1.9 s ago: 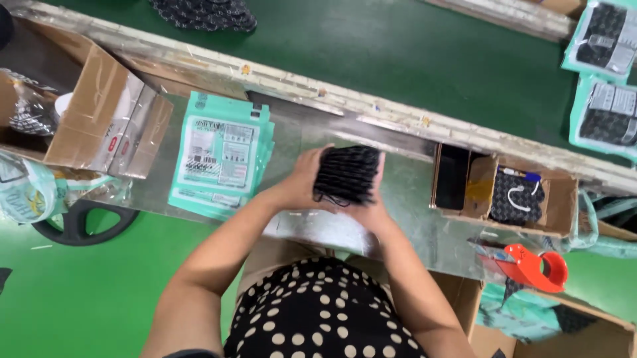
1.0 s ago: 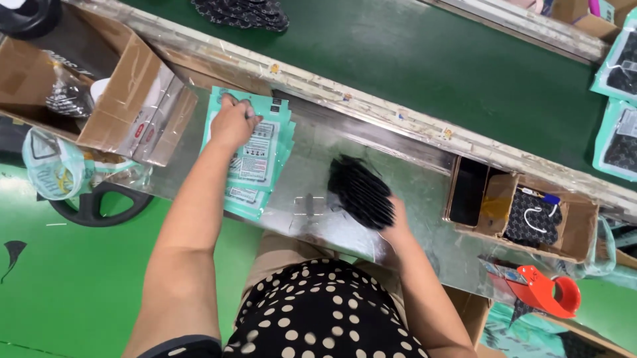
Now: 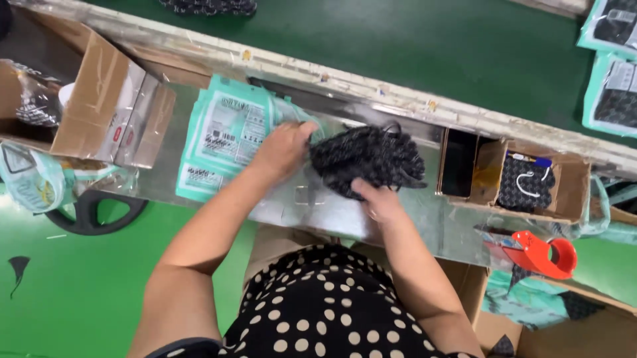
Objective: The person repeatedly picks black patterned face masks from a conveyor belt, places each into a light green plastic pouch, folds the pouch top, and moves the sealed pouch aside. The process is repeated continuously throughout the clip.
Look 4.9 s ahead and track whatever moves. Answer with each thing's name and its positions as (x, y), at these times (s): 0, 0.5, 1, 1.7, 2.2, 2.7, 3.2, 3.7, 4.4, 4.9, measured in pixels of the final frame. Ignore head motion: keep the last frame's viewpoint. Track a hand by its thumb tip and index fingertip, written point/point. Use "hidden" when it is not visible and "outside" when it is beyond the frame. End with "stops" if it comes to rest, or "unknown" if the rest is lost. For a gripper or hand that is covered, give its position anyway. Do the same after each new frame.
stack of black patterned masks: (366, 159) (368, 159) (363, 163) (339, 179) (326, 200) (382, 237) (346, 237) (314, 239) (466, 96) (529, 54)
light green plastic pouch: (261, 129) (287, 148) (295, 155) (292, 180) (336, 206) (385, 232) (330, 240) (308, 239) (457, 96) (528, 45)
left hand: (304, 154)/(314, 141) (330, 167)/(334, 148) (325, 136)/(325, 125) (328, 154)/(325, 152) (386, 193)/(376, 190) (411, 212)/(403, 197) (355, 234)/(347, 225) (325, 223)/(320, 217) (306, 85)/(302, 84) (310, 38)/(304, 40)
right hand: (356, 181)/(361, 160) (341, 181)/(344, 169) (339, 187)/(338, 179) (331, 205)/(327, 190) (341, 213)/(334, 196) (397, 231)/(394, 222) (352, 222)/(352, 212) (338, 212)/(337, 209) (419, 160)/(414, 156) (367, 166)/(371, 161)

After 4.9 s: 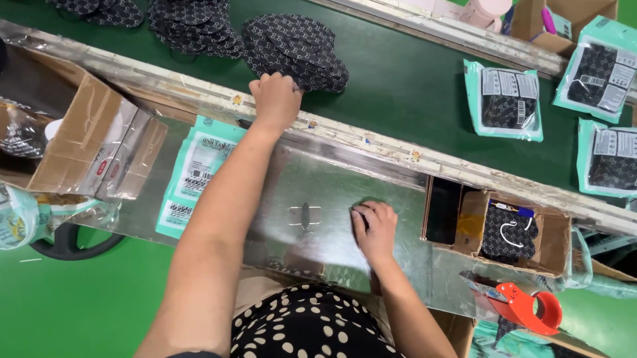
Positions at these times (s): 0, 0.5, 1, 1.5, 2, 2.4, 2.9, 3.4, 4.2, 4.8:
stack of black patterned masks: (294, 52) (294, 52) (294, 52) (294, 52) (294, 52) (288, 65) (371, 186) (346, 220) (426, 222) (363, 208)
single black patterned mask: hidden (297, 93) (325, 122) (408, 206) (505, 235) stops
left hand: (298, 90)/(293, 92) (265, 65)/(268, 70) (284, 79)/(286, 84) (343, 184)/(345, 184) (310, 192)/(315, 193) (307, 102)/(299, 57) (338, 190)/(351, 180) (325, 243)/(331, 198) (273, 215)/(266, 184) (82, 150)/(77, 127)
right hand: (353, 215)/(356, 210) (352, 218)/(355, 213) (357, 215)/(359, 210) (403, 234)/(428, 207) (482, 244)/(515, 239) (353, 250)/(359, 233) (370, 229)/(413, 211) (332, 248)/(386, 209) (398, 247)/(418, 197) (371, 221)/(392, 174)

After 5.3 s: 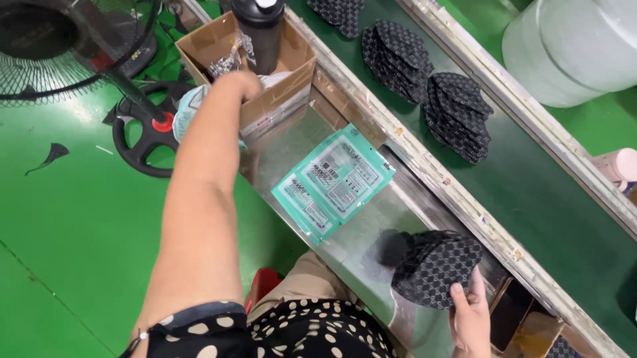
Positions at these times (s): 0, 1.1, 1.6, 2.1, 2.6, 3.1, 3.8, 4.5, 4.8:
stack of black patterned masks: (436, 268) (426, 272) (453, 285) (441, 286) (410, 275) (422, 281) (433, 271) (403, 269) (408, 261)
light green plastic pouch: (344, 172) (344, 172) (344, 172) (344, 172) (344, 172) (348, 187) (410, 224) (404, 269) (417, 260)
left hand: (257, 92)/(256, 92) (245, 76)/(237, 54) (360, 198)/(371, 183) (373, 215)/(393, 233) (383, 259)/(408, 239) (366, 165)/(368, 153) (400, 258)/(413, 258) (430, 254)/(428, 251) (433, 238)/(428, 236)
right hand: (457, 286)/(471, 262) (444, 288)/(452, 267) (438, 287)/(449, 264) (423, 288)/(438, 267) (399, 279)/(414, 260) (404, 282)/(409, 267) (404, 267)/(413, 258) (396, 283)/(396, 269) (405, 286)/(408, 271)

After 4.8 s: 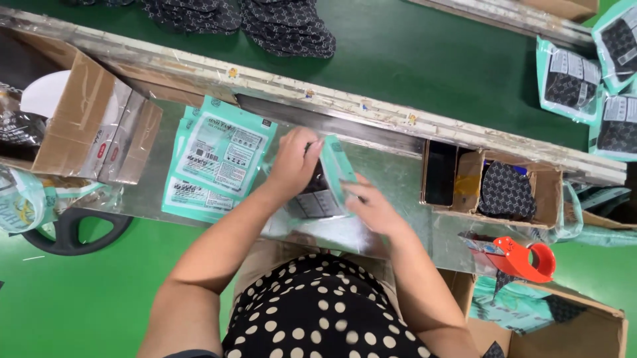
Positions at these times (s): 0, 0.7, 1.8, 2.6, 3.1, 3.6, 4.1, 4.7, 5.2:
stack of black patterned masks: (317, 187) (341, 213) (560, 71) stops
light green plastic pouch: (321, 182) (344, 206) (566, 68) stops
stack of black patterned masks: (288, 27) (288, 27) (404, 119) (367, 178) (362, 195) (359, 189) (370, 171) (322, 204) (334, 205)
light green plastic pouch: (225, 147) (225, 147) (225, 147) (225, 147) (225, 147) (233, 151) (300, 167) (321, 204) (340, 199)
left hand: (327, 151)/(324, 152) (349, 184)/(349, 183) (374, 120)/(391, 104) (340, 213)/(351, 151) (317, 187)/(330, 166) (258, 134)/(246, 128) (317, 192)/(329, 186) (339, 169)/(338, 170) (346, 184)/(342, 179)
right hand: (340, 206)/(336, 190) (357, 186)/(357, 184) (409, 179)/(448, 164) (360, 205)/(394, 169) (360, 208)/(358, 196) (361, 200)/(370, 177) (352, 184)/(358, 173) (337, 202)/(333, 189) (347, 195)/(348, 180)

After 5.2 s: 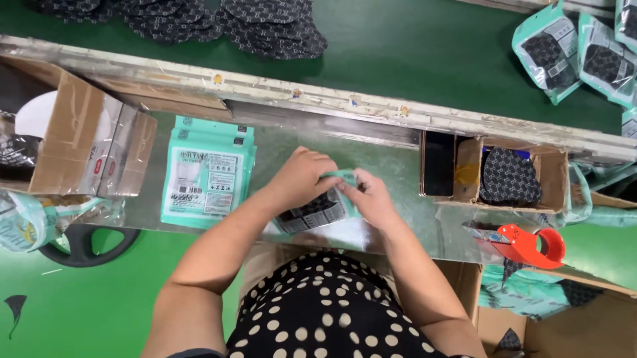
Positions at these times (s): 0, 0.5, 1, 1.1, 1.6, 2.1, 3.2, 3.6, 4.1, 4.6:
stack of black patterned masks: (311, 209) (319, 191) (556, 103) stops
light green plastic pouch: (315, 203) (325, 186) (554, 97) stops
stack of black patterned masks: (272, 27) (272, 27) (271, 21) (313, 57) (354, 174) (341, 198) (354, 171) (333, 180) (308, 219) (311, 216)
light green plastic pouch: (205, 179) (205, 179) (205, 179) (205, 179) (205, 179) (205, 179) (277, 175) (299, 201) (308, 216) (312, 210)
left hand: (338, 182)/(333, 177) (332, 161)/(326, 157) (286, 56)/(280, 40) (303, 77)/(302, 75) (337, 198)/(330, 141) (310, 183)/(322, 159) (325, 200)/(330, 189) (312, 160)/(309, 161) (330, 184)/(326, 181) (332, 188)/(329, 180)
right hand: (340, 193)/(341, 177) (353, 187)/(354, 183) (395, 177)/(396, 162) (383, 174)/(408, 151) (344, 195)/(372, 156) (348, 189)/(353, 166) (339, 191)/(339, 179) (342, 193)/(340, 181) (339, 199)/(343, 183) (341, 189)/(342, 184)

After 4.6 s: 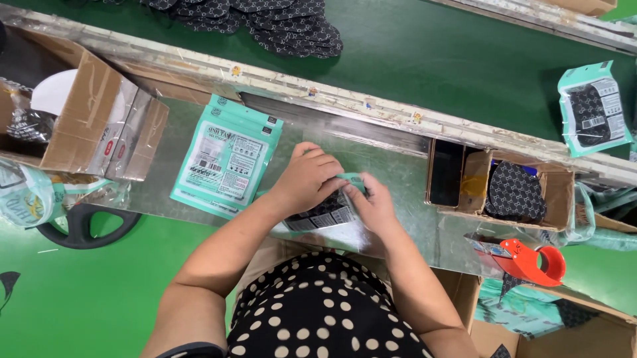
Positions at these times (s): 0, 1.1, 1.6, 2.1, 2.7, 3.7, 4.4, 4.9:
stack of black patterned masks: (318, 211) (496, 66) stops
light green plastic pouch: (321, 204) (499, 59) stops
stack of black patterned masks: (294, 28) (363, 123) (367, 180) (375, 189) (356, 187) (360, 183) (339, 197) (314, 200)
light green plastic pouch: (227, 156) (227, 156) (227, 156) (227, 156) (227, 156) (263, 151) (303, 203) (323, 190)
single black patterned mask: hidden (345, 68) (345, 68) (373, 59) hidden hidden hidden hidden
left hand: (341, 185)/(339, 176) (330, 136)/(343, 122) (344, 179)/(355, 134) (359, 59)/(360, 60) (328, 192)/(339, 147) (290, 147)/(281, 140) (327, 172)/(325, 167) (335, 159)/(330, 161)
right hand: (348, 187)/(350, 182) (372, 177)/(407, 153) (356, 196)/(368, 177) (367, 201)/(375, 182) (344, 199)/(343, 179) (351, 197)/(351, 185) (338, 211)/(336, 196) (340, 205)/(342, 206)

